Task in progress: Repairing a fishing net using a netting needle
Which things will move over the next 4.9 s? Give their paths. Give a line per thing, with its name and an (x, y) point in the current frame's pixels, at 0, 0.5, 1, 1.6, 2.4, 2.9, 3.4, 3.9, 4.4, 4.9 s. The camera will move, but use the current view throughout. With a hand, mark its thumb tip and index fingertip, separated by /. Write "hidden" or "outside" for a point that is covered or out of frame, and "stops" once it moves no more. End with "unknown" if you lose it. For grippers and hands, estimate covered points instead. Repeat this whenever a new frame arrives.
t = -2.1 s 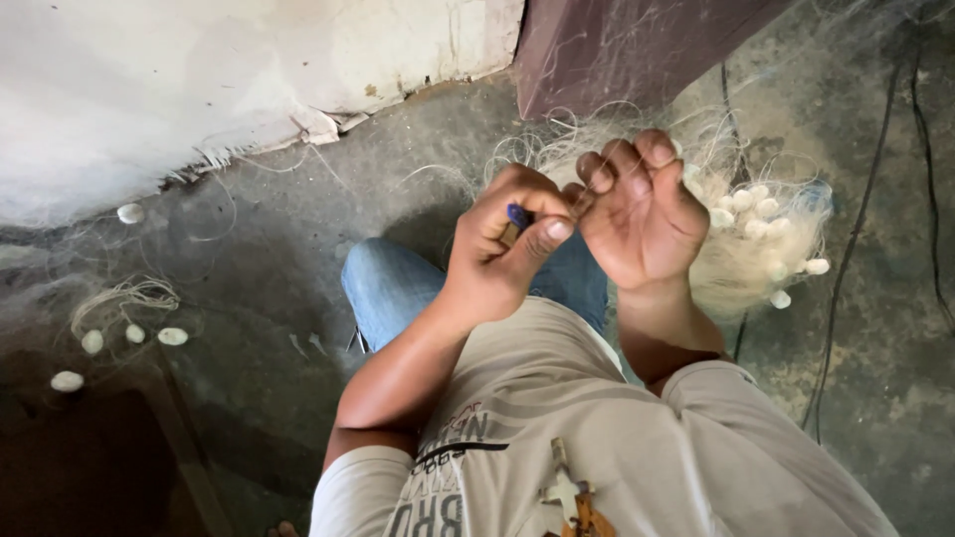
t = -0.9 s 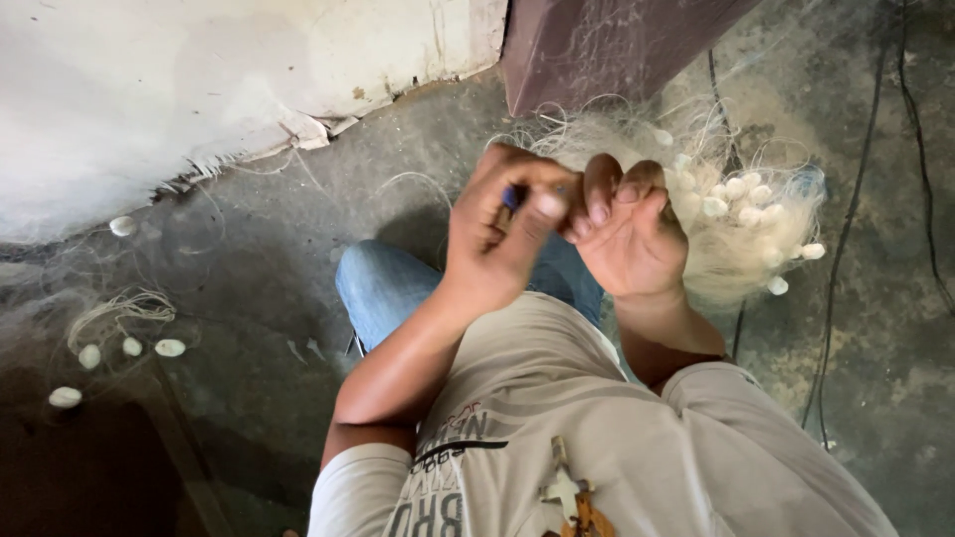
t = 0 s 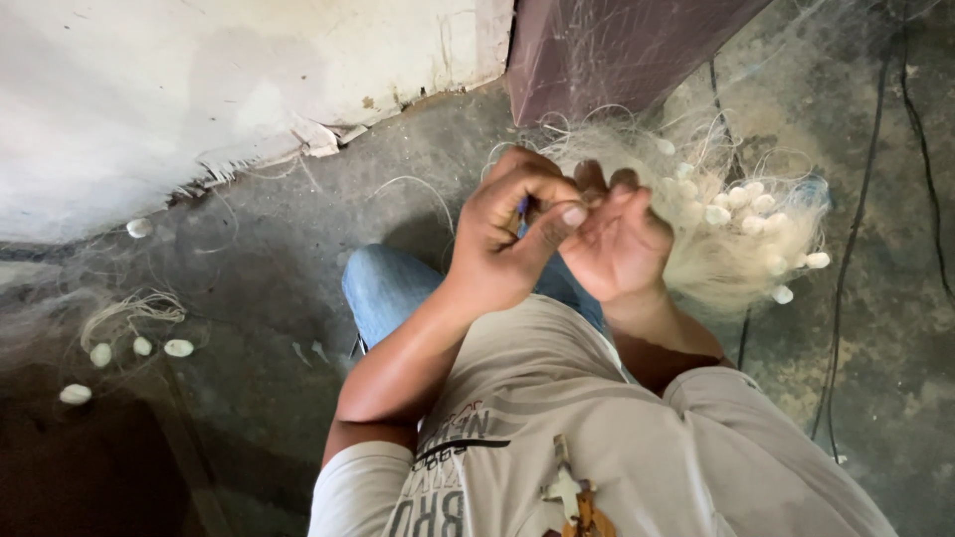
blue netting needle: (524, 209) (509, 213) (509, 222) (468, 216) (485, 247) (342, 264) (469, 240) (433, 256) (374, 307) (407, 369)
translucent fishing net: (619, 149) (606, 154) (606, 160) (601, 165) (599, 167) (618, 174) (618, 189) (582, 198) (531, 227) (525, 230)
left hand: (580, 205)/(579, 202) (557, 222)/(554, 221) (559, 214)/(557, 209) (447, 238)/(505, 155) (493, 240)/(518, 231) (354, 253)/(354, 242) (513, 225)/(520, 211) (492, 260)/(490, 265) (428, 294)/(428, 292) (424, 319)/(445, 326)
right hand: (645, 188)/(622, 192) (601, 216)/(576, 191) (566, 234)/(568, 219) (542, 244)/(540, 214) (563, 235)/(568, 243) (602, 245)/(595, 246) (568, 251)/(562, 242) (527, 272)/(523, 254) (479, 306)/(484, 291) (467, 297)/(470, 292)

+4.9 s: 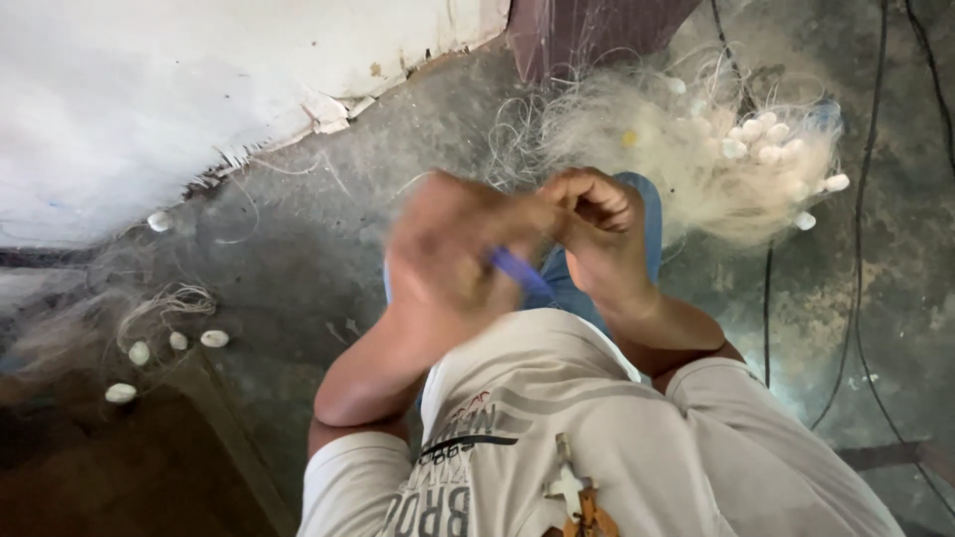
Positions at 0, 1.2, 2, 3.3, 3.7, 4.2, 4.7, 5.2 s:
blue netting needle: (510, 265) (452, 217) (478, 276) (297, 247) (293, 245) (475, 217) (560, 246) (549, 348)
translucent fishing net: (597, 131) (571, 139) (579, 141) (591, 138) (593, 137) (584, 141) (576, 142) (576, 141)
left hand: (522, 214)/(545, 217) (501, 196)/(501, 200) (510, 234)/(512, 231) (343, 234)/(345, 241) (338, 233)/(338, 238) (480, 235)/(478, 188) (533, 271)/(549, 233) (550, 347)/(544, 352)
right hand: (541, 209)/(543, 205) (516, 217)/(522, 206) (534, 234)/(541, 223) (543, 231)/(546, 221) (551, 234)/(552, 220) (531, 246)/(539, 233) (514, 256)/(528, 237) (547, 241)/(549, 237)

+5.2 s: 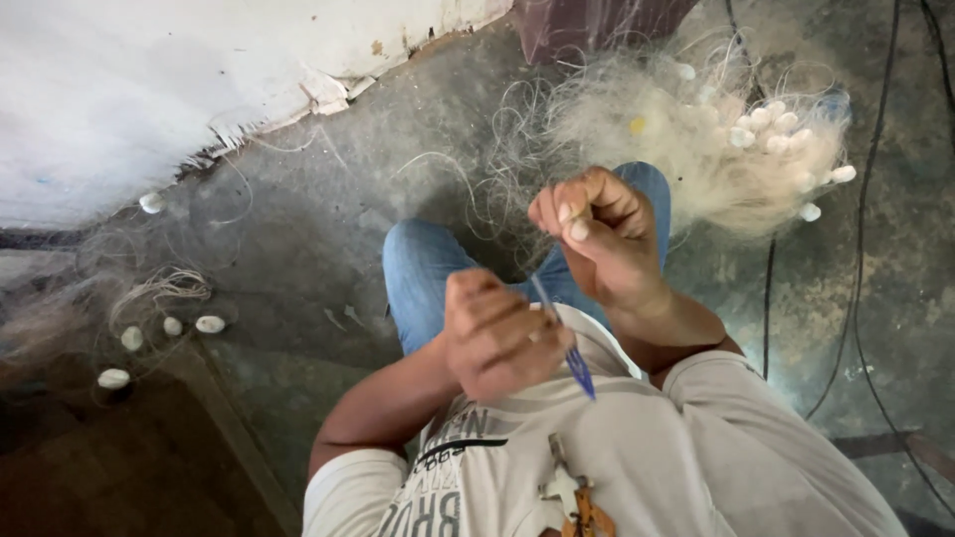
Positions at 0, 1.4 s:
blue netting needle: (564, 340) (451, 274)
left hand: (565, 339)/(559, 344) (481, 296)/(465, 248)

